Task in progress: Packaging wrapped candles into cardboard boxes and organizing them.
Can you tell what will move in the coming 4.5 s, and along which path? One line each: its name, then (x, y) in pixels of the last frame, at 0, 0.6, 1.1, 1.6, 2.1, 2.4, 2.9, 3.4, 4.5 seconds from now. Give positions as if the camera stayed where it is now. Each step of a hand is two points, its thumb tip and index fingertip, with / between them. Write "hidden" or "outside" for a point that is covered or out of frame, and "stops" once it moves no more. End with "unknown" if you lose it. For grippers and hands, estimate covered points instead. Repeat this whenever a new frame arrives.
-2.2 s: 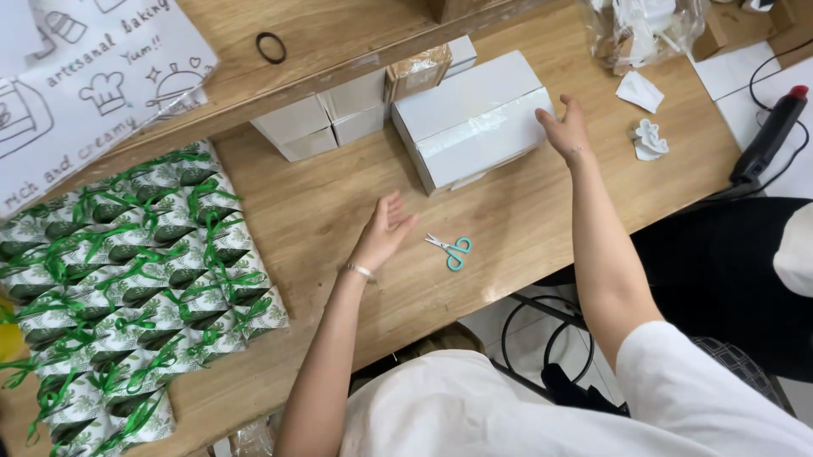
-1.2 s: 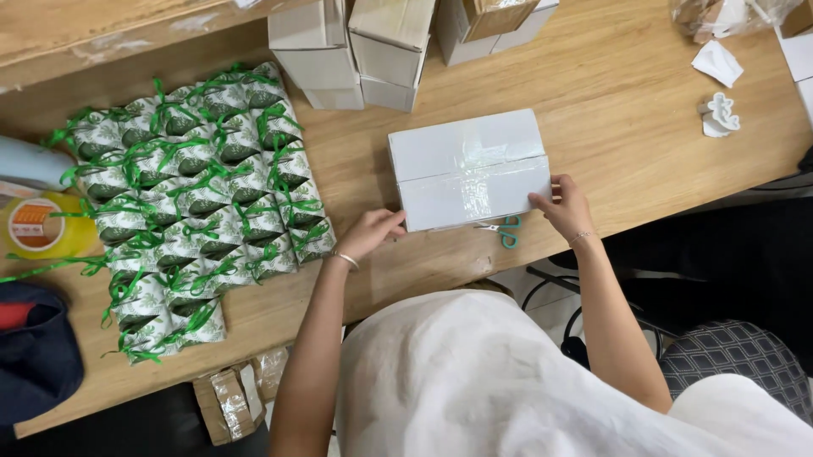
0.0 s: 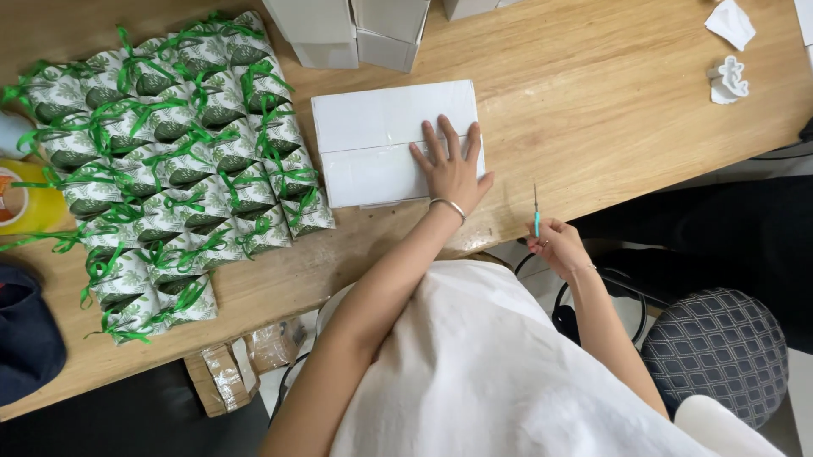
white cardboard box: (398, 143) (401, 179) (388, 178) stops
small teal scissors: (536, 216) (509, 202) (455, 208) (429, 207) (427, 210) (428, 210) (429, 209) (427, 209) (421, 205)
left hand: (491, 175)/(475, 124) (471, 238)/(470, 211) (458, 235)/(455, 236) (462, 235)/(457, 236) (462, 236)/(459, 235) (462, 239)/(459, 236) (460, 241)/(456, 239) (460, 240)/(454, 241) (470, 236)/(466, 232)
right hand: (535, 225)/(531, 225) (526, 211)/(518, 217) (462, 203)/(491, 218) (437, 195)/(472, 214) (437, 211)/(459, 222) (439, 211)/(441, 222) (441, 208)/(441, 216) (437, 209)/(444, 220) (418, 207)/(451, 214)

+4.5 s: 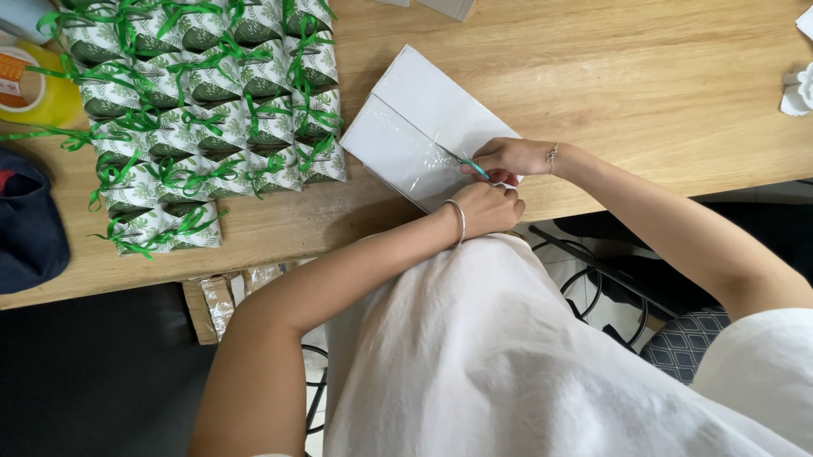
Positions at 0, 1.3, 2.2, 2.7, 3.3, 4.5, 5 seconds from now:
white cardboard box: (429, 132) (446, 128) (467, 140) (468, 129) (463, 129) (509, 130) (509, 130)
small teal scissors: (470, 164) (554, 108) (559, 142) hidden hidden hidden hidden
wrapped candle with green ribbon: hidden hidden hidden hidden (416, 93) (438, 106) (447, 116)
left hand: (507, 208)/(503, 204) (418, 202)/(418, 202) (441, 249)/(449, 247) (470, 216)/(470, 207) (353, 148)/(364, 165) (393, 189)/(360, 149) (421, 197)/(373, 135)
right hand: (462, 168)/(494, 182) (571, 123)/(564, 115) (538, 54)/(559, 58) (512, 98)/(552, 72) (594, 137)/(573, 121) (433, 105)/(455, 103) (460, 124)/(473, 120)

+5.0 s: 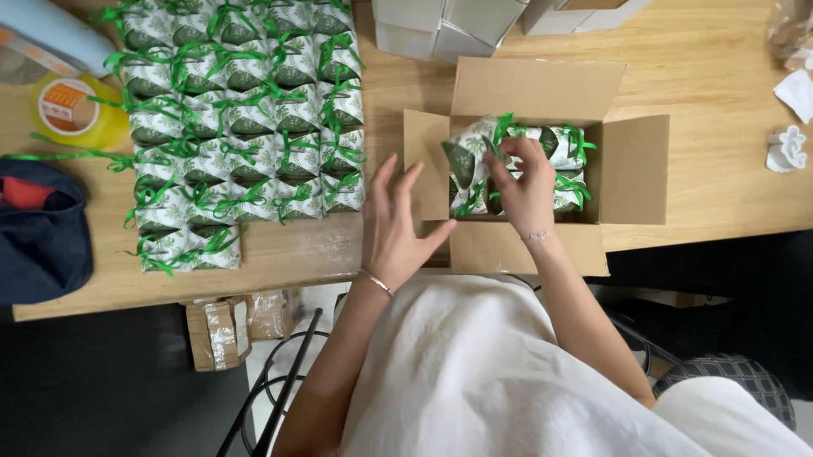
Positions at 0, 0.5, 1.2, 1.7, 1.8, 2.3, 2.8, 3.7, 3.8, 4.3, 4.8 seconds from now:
wrapped candle with green ribbon: (475, 149) (359, 245) (260, 234) (262, 243) stops
wrapped candle with green ribbon: (523, 140) (523, 140) (523, 140) (523, 140) (511, 146) (512, 140) (401, 242) (303, 237) (307, 235) (304, 241) (304, 241)
wrapped candle with green ribbon: (469, 197) (469, 197) (469, 197) (469, 197) (469, 197) (469, 197) (469, 197) (469, 197) (469, 197) (482, 191) (372, 237)
left hand: (451, 222)/(414, 162) (350, 268)/(335, 232) (251, 262)/(232, 217) (272, 266)/(236, 219) (295, 251)/(262, 208) (431, 213)/(419, 179) (409, 253)/(405, 207) (294, 254)/(293, 216) (301, 253)/(291, 211) (345, 256)/(310, 203) (336, 276)/(299, 212)
right hand: (488, 157)/(500, 154) (371, 266)/(356, 246) (450, 201)/(444, 185) (529, 146)/(549, 139) (514, 142)/(539, 137) (533, 138)/(545, 142) (412, 228)/(418, 219) (512, 174)/(510, 166) (516, 184)/(514, 174) (487, 190)/(502, 187) (377, 240)/(380, 227)

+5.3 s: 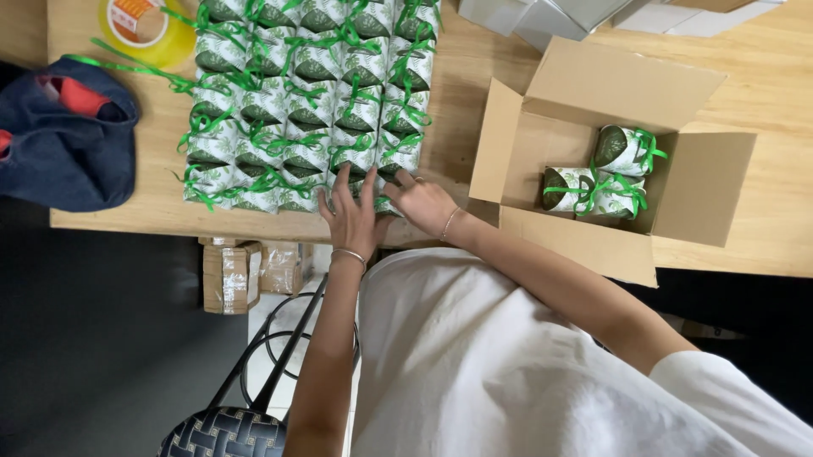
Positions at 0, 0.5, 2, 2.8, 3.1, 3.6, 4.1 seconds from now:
wrapped candle with green ribbon: (626, 150) (623, 146) (369, 246) (389, 253) (390, 231) stops
wrapped candle with green ribbon: (569, 189) (569, 189) (569, 189) (554, 206) (549, 181) (371, 265) (341, 238)
left hand: (394, 218)/(370, 167) (396, 214)/(379, 166) (385, 261)/(350, 233) (397, 270)/(359, 241) (399, 284)/(351, 253) (368, 292)/(309, 274) (344, 259)/(317, 228)
right hand: (395, 204)/(391, 193) (638, 141)/(668, 133) (378, 257)/(373, 241) (561, 208)/(574, 200) (572, 182)/(581, 176) (380, 267)/(380, 257) (347, 240)/(341, 231)

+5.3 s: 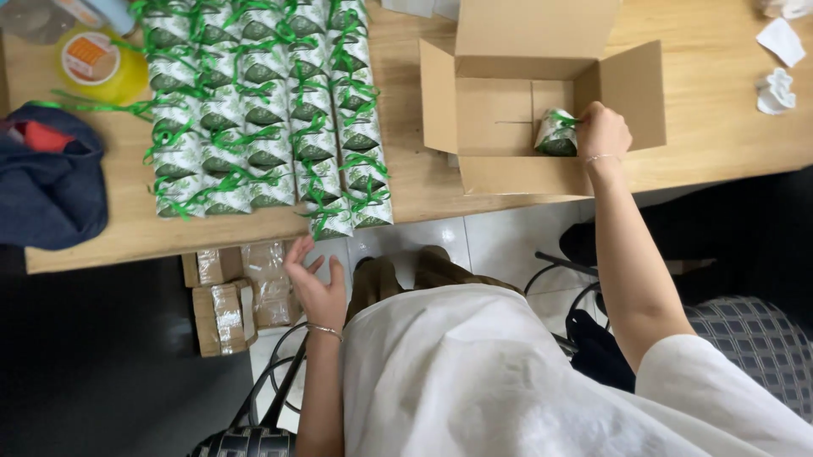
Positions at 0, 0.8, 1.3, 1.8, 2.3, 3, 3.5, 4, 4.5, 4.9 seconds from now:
white cardboard box: (533, 104) (533, 104) (533, 104) (533, 104) (555, 90) (577, 102) (548, 94) (539, 112) (559, 112) (441, 197)
wrapped candle with green ribbon: (558, 133) (298, 215) (293, 208) (296, 222) stops
left hand: (333, 257)/(302, 238) (305, 250)/(278, 242) (318, 224)/(286, 214) (300, 220)/(233, 198) (437, 106)/(409, 92) (517, 220)/(522, 164) (495, 127)/(458, 98) (486, 123)/(456, 114) (474, 110)/(467, 120) (348, 278)/(339, 268)
right hand: (584, 120)/(582, 119) (300, 204)/(303, 198) (302, 205)/(296, 194) (618, 144)/(627, 138) (709, 89)/(682, 95) (634, 212)/(602, 144) (603, 120)/(616, 98) (602, 81)/(602, 82) (616, 100)/(613, 89) (516, 142)/(496, 84)

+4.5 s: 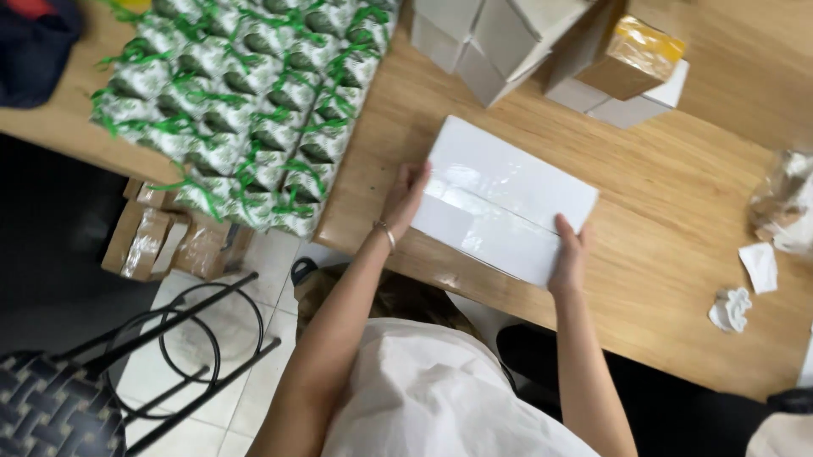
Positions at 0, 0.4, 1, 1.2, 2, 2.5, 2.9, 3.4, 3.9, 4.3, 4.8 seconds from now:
white cardboard box: (502, 203) (324, 223) (267, 373) (245, 353) (235, 238) (224, 242) (240, 236) (240, 236) (240, 236) (240, 236) hidden
left hand: (428, 165)/(425, 171) (203, 263)/(214, 250) (214, 421)/(248, 408) (204, 397)/(224, 401) (234, 269)/(236, 265) (236, 275)/(223, 274) (251, 293)/(241, 306) (263, 321)/(249, 317) (251, 272)/(227, 242) (449, 250)/(437, 203) (688, 157)/(706, 82)
right hand: (562, 217)/(568, 206) (424, 209)/(432, 148) (318, 294)/(330, 283) (315, 314)/(332, 307) (277, 230)/(281, 229) (257, 241)/(270, 241) (269, 255)/(297, 251) (338, 358)/(332, 351) (311, 326)/(306, 313) (460, 333)/(457, 315) (600, 317)/(614, 281)

